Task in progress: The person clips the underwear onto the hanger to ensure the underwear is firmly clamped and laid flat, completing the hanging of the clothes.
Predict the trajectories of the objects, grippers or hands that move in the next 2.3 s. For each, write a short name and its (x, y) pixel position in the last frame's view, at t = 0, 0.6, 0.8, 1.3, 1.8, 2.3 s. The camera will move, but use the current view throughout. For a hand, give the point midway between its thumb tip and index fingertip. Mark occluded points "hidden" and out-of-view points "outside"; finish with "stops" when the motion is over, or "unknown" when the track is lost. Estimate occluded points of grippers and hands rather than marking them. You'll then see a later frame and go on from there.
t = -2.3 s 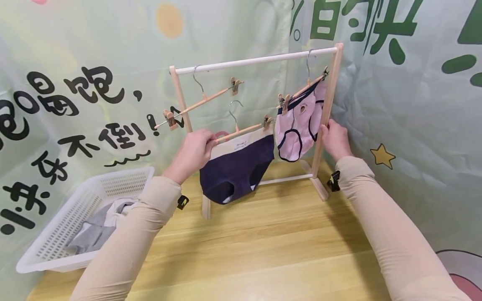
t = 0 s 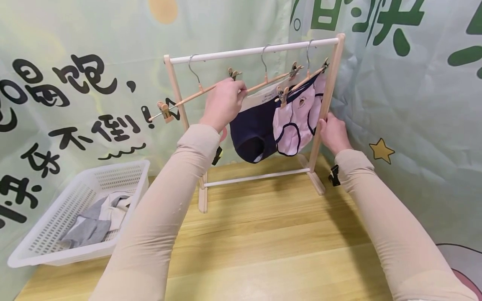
left hand: (251, 92) (245, 94) (238, 97) (208, 121) (184, 157) (175, 189)
right hand: (328, 119) (327, 119) (327, 120) (324, 127) (306, 143) (282, 164)

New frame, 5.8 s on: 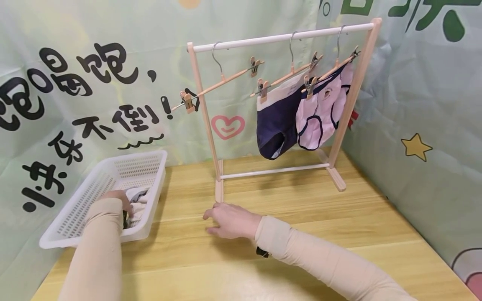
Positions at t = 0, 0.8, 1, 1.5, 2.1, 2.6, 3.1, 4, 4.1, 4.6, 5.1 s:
grey underwear with white waistband: (134, 203) (124, 188) (126, 185) (148, 172) (229, 208) (231, 211) (232, 213) (233, 211) (233, 211) (247, 243) (249, 243)
left hand: (130, 214) (125, 184) (127, 174) (153, 160) (219, 203) (216, 231) (212, 230) (225, 223) (229, 228) (246, 226) (234, 219)
right hand: (208, 227) (220, 221) (222, 220) (229, 214) (258, 204) (259, 216) (267, 216) (261, 214) (257, 216) stops

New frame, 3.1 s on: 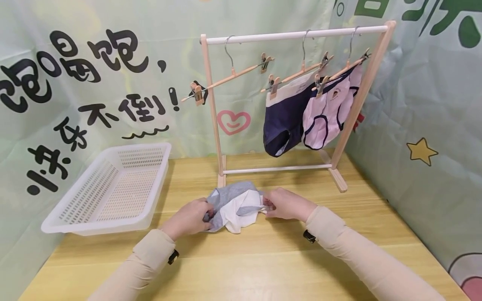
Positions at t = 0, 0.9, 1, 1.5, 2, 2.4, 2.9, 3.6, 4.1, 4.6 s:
grey underwear with white waistband: (236, 207) (237, 205) (237, 206) (250, 238) (251, 238) (254, 245) (254, 246) (257, 238) (257, 238) (258, 233)
left hand: (214, 224) (228, 218) (232, 223) (249, 221) (236, 214) (227, 213) (221, 209) (221, 208) (219, 207) (211, 205)
right hand: (270, 213) (264, 210) (260, 213) (258, 213) (259, 214) (270, 221) (279, 223) (285, 210) (284, 213) (294, 201)

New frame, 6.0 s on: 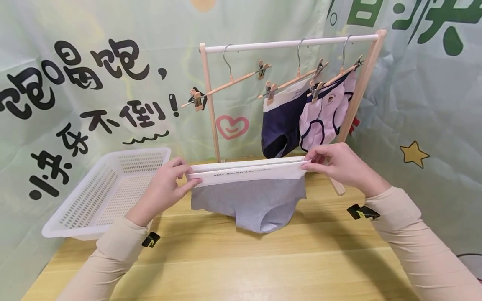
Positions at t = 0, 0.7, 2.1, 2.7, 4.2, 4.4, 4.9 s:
grey underwear with white waistband: (252, 195) (250, 185) (258, 232) (259, 230) stops
left hand: (198, 183) (191, 160) (230, 229) (232, 231) (233, 232) (234, 231) (236, 228)
right hand: (311, 167) (325, 149) (286, 217) (286, 222) (289, 225) (290, 225) unknown

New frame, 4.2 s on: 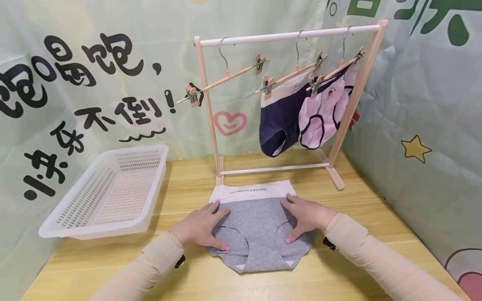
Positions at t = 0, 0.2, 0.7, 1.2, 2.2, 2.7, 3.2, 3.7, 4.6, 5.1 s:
wooden clip hanger: (228, 77) (228, 77) (228, 77) (228, 77) (228, 77) (228, 78) (229, 78) (229, 77) (207, 85) (209, 116)
left hand: (232, 229) (233, 229) (235, 226) (237, 226) (184, 123) (193, 91) (207, 91) (201, 90) (175, 102) (178, 129)

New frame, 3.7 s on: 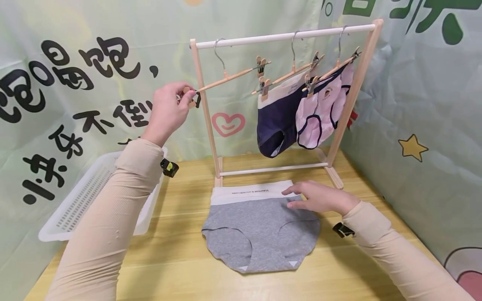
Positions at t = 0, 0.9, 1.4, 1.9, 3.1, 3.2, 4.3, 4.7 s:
wooden clip hanger: (226, 79) (204, 87) (207, 118) (213, 139) (244, 174) (246, 175) (252, 178) (252, 179)
left hand: (198, 92) (171, 104) (175, 131) (183, 150) (218, 180) (222, 180) (225, 180) (217, 188)
right hand: (288, 202) (286, 203) (288, 203) (291, 201) (285, 185) (284, 184) (283, 191) (269, 186)

